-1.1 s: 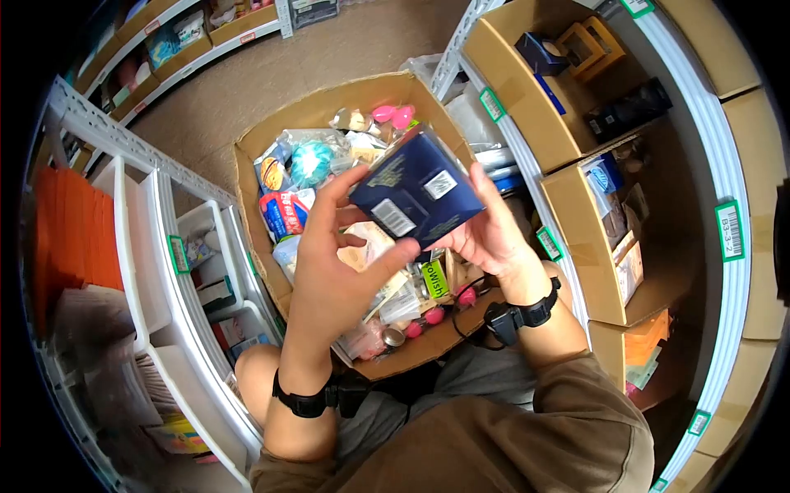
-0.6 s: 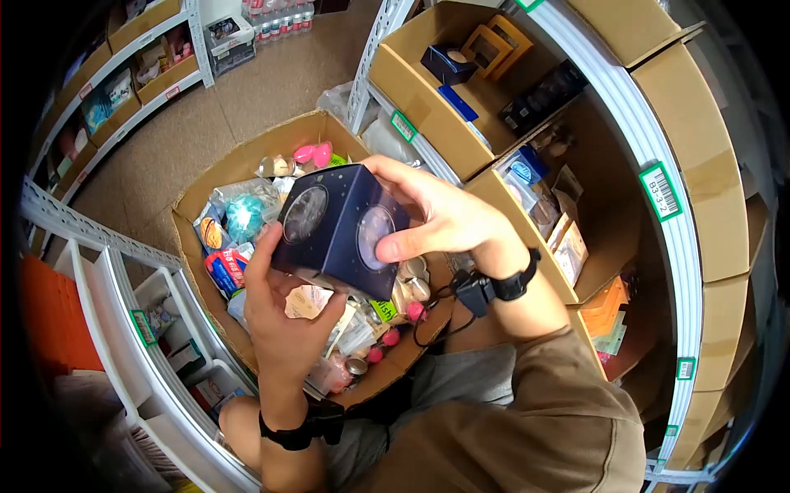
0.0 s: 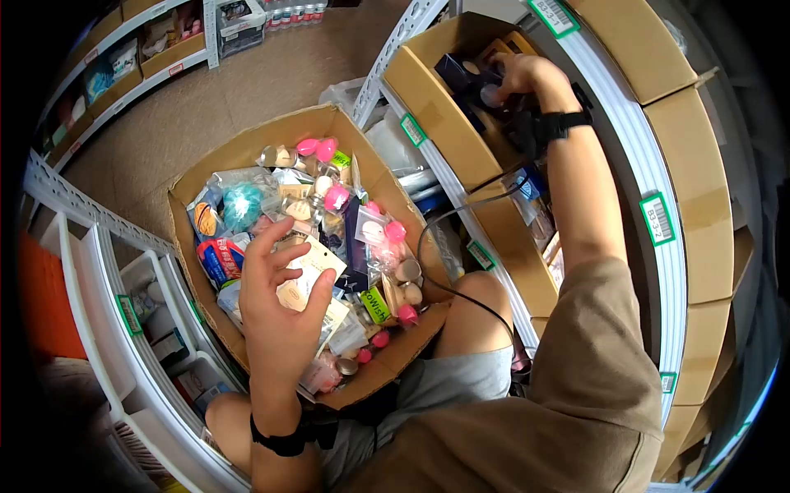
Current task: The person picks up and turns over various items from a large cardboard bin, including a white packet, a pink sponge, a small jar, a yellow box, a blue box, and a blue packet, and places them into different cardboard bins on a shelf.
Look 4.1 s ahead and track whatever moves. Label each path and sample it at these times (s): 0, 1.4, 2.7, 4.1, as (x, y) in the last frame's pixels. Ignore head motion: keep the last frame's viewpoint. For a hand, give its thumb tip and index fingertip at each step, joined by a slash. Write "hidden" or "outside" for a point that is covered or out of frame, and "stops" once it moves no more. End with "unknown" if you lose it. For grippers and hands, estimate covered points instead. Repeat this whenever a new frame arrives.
dark blue box with round windows: (489, 94) hidden (504, 108) (504, 108)
blue packet with orange round puff: (205, 217) (205, 217) (262, 190) (379, 172)
left hand: (325, 273)/(283, 222) (151, 255)/(140, 242) (199, 238)/(214, 211) (442, 205)/(424, 186)
right hand: (497, 97)/(493, 54) (420, 80)/(435, 73) (288, 253)/(275, 223) (480, 204)/(471, 197)

